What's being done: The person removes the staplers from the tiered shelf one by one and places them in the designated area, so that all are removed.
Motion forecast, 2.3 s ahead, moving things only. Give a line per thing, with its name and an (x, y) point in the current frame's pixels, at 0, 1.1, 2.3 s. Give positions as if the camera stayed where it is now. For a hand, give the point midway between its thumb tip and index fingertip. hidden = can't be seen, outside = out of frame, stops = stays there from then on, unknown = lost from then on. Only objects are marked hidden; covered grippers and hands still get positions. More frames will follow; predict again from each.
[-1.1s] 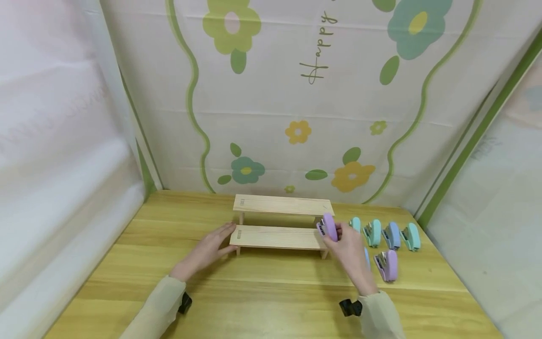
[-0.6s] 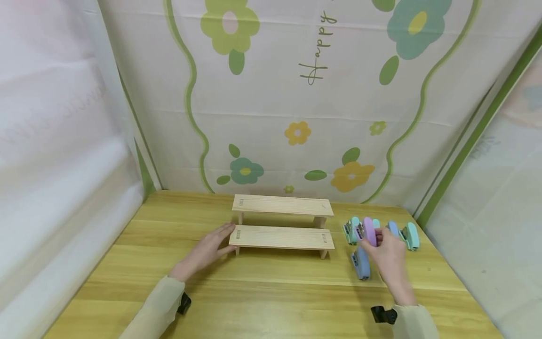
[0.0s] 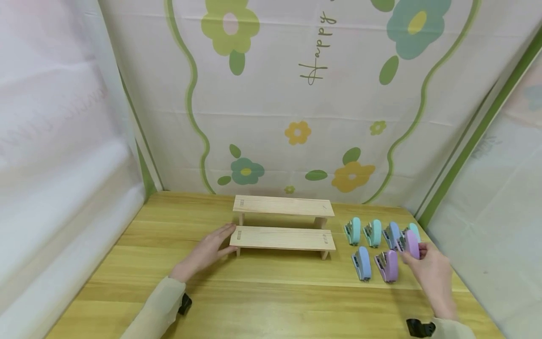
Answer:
purple mini stapler: (409, 244) (412, 259) (409, 263)
right hand: (413, 253) (418, 269) (414, 272)

